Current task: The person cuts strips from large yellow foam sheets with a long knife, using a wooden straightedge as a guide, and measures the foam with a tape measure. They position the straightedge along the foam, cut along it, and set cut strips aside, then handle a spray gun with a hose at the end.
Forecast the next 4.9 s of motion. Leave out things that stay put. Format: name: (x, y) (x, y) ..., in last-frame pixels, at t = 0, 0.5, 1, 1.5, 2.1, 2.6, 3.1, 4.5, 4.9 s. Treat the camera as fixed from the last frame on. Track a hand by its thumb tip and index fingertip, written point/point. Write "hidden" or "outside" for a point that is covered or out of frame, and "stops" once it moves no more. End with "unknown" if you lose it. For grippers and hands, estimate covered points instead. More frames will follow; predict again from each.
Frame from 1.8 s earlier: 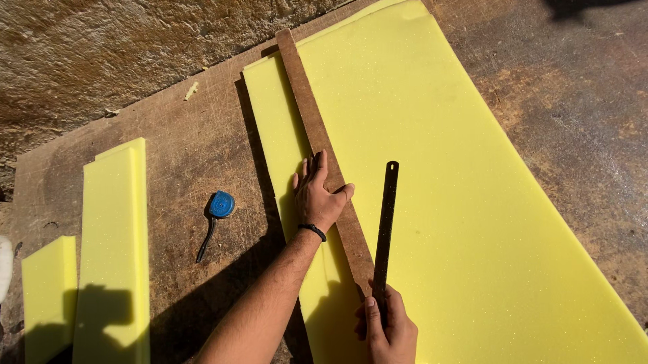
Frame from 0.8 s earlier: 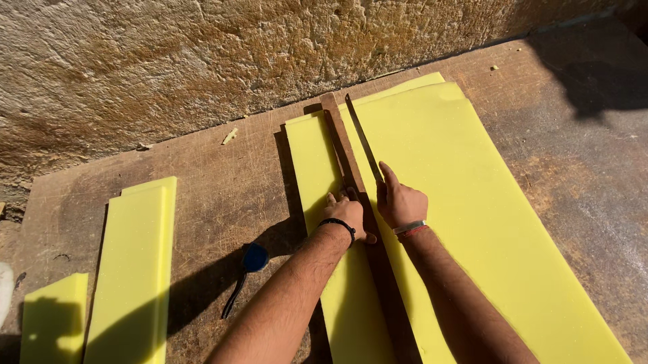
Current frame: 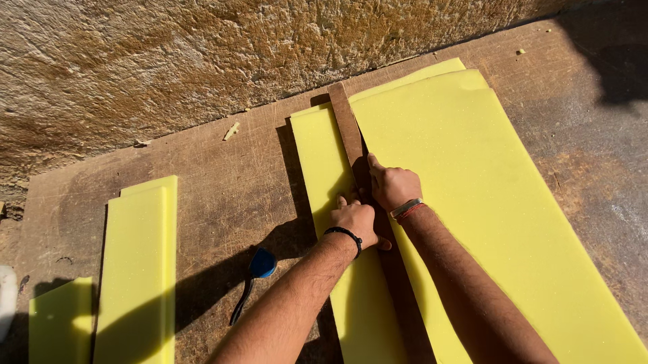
wooden straightedge: (383, 231) (378, 252) (389, 304) (403, 343) (398, 350) (387, 360) (384, 359) (389, 303) (399, 316)
long steel blade: (363, 144) (425, 323) (435, 363) outside outside outside outside outside outside
large folded yellow foam sheet: (471, 212) (471, 212) (471, 212) (471, 212) (471, 212) (471, 212) (471, 212) (596, 245) (551, 180)
left hand: (386, 250)/(364, 215) (376, 238)/(354, 182) (405, 359)/(393, 288) outside/(432, 352) outside/(451, 359) outside/(446, 350) outside/(448, 349) outside/(404, 331) outside
right hand: (374, 173)/(369, 153) (432, 361)/(423, 324) outside/(425, 348) outside outside outside outside outside outside

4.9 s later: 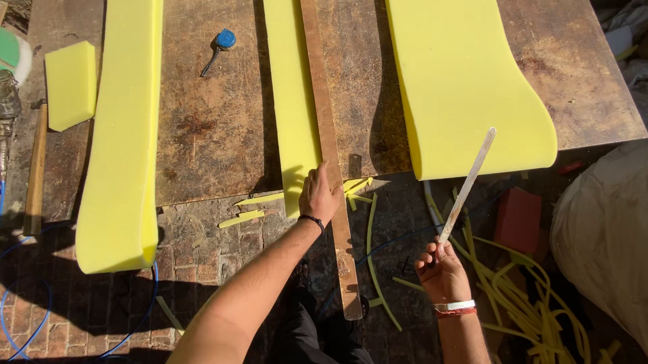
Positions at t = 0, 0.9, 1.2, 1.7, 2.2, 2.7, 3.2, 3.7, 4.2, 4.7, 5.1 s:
wooden straightedge: (326, 131) (113, 83) (81, 103) (104, 116) (72, 147) (58, 101) stops
long steel blade: (466, 188) (269, 156) (221, 152) (187, 128) (187, 128) (187, 128) (187, 128) (187, 128) (187, 128) (187, 128) hidden
glue-crusted spray gun: hidden outside outside outside outside outside outside outside (17, 96) outside outside
blue air hose: (152, 293) (152, 293) (152, 293) (152, 293) (152, 293) (152, 293) (152, 293) (152, 293) (152, 293) outside outside
left hand: (338, 189)/(322, 161) (144, 261)/(139, 256) (99, 258)/(100, 258) (118, 251)/(99, 242) (56, 281)/(65, 273) outside outside outside outside outside outside
right hand: (441, 243)/(437, 238) (305, 213)/(301, 208) (267, 202)/(266, 200) (234, 166)/(252, 156) (168, 142)/(121, 157) outside outside outside (49, 139)/(76, 136) (34, 128)/(42, 122) outside

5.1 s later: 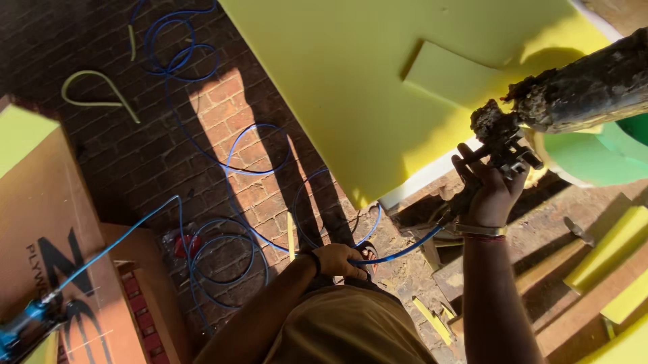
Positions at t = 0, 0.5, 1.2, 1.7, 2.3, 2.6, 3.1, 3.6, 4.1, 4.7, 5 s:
glue-crusted spray gun: (542, 111) (161, 67) outside outside outside outside outside outside outside outside outside
blue air hose: (395, 256) (268, 242) (207, 134) (160, 82) (54, 59) (16, 80) (8, 89) (17, 86) (7, 82) (39, 69) (32, 73)
round metal spray gun lid: (507, 159) outside outside outside outside outside outside outside outside outside outside
left hand: (362, 278)/(360, 264) (194, 250)/(186, 256) (135, 150)/(132, 153) (89, 103)/(90, 103) (6, 95)/(2, 92) outside outside (4, 80)/(7, 87) (3, 76)/(4, 84) (38, 61)/(42, 69) (29, 68)/(32, 77)
right hand: (479, 170)/(508, 150) (200, 118)/(200, 117) outside/(128, 3) outside outside outside outside outside outside outside outside

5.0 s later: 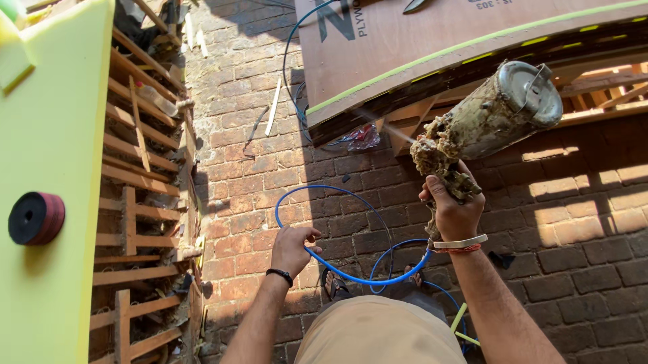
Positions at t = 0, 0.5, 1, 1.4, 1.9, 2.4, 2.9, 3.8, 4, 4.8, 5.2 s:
glue-crusted spray gun: (471, 129) (613, 89) outside outside outside outside outside outside outside outside (614, 67)
blue air hose: (354, 280) (423, 241) (503, 207) (558, 180) (638, 152) outside outside outside (635, 210) (566, 208) (495, 229)
round metal spray gun lid: (531, 92) outside outside outside outside outside outside outside outside outside outside
left hand: (320, 251)/(317, 236) (390, 214)/(386, 200) (470, 177)/(467, 165) (526, 147)/(526, 135) (603, 126)/(596, 114) outside outside (612, 173)/(600, 158) (583, 183)/(572, 167) (509, 187)/(500, 172) (446, 204)/(437, 188)
right hand: (432, 175)/(440, 157) (549, 132)/(556, 122) outside outside outside outside outside outside outside outside (575, 116)/(576, 102)

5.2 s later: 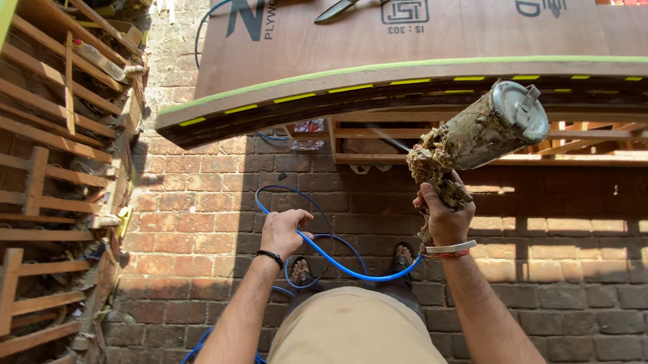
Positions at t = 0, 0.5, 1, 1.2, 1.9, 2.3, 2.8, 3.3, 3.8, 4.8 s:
glue-crusted spray gun: (466, 142) (306, 144) (347, 155) (415, 162) outside outside outside outside (508, 113) (485, 134)
blue air hose: (349, 273) (261, 287) (273, 288) (299, 280) (449, 256) (508, 257) (528, 245) (519, 259) (400, 255) (353, 262)
round metal spray gun lid: (520, 110) (337, 105) (381, 123) (467, 137) outside outside outside outside (570, 74) (557, 100)
left hand: (312, 238)/(308, 219) (224, 254)/(219, 235) (238, 255)/(236, 236) (269, 246)/(268, 227) (416, 222)/(416, 205) (471, 214)/(473, 197) (485, 215)/(491, 201) (472, 227)/(480, 207) (354, 236)/(355, 206) (310, 241)/(315, 212)
right hand: (424, 183)/(431, 168) (287, 193)/(294, 171) (317, 200)/(329, 178) (375, 201)/(384, 189) (609, 193)/(619, 186) outside outside outside (470, 162)/(476, 148) (438, 173)/(447, 166)

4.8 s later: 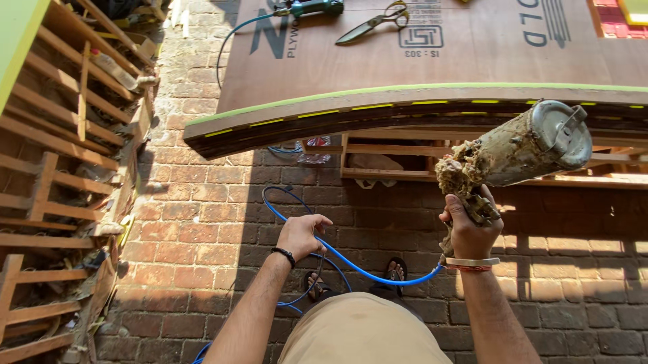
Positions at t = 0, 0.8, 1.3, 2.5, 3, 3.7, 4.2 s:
glue-crusted spray gun: (496, 160) outside (566, 137) outside outside outside outside
blue air hose: (364, 274) (462, 265) (474, 268) outside (258, 362) outside outside
round metal spray gun lid: (562, 133) outside (622, 107) outside outside outside outside
left hand: (323, 252)/(329, 224) (413, 237)/(421, 212) (405, 234)/(407, 215) outside outside outside outside
right hand: (452, 193)/(460, 187) (603, 200)/(614, 195) (527, 178)/(525, 162) outside outside outside outside

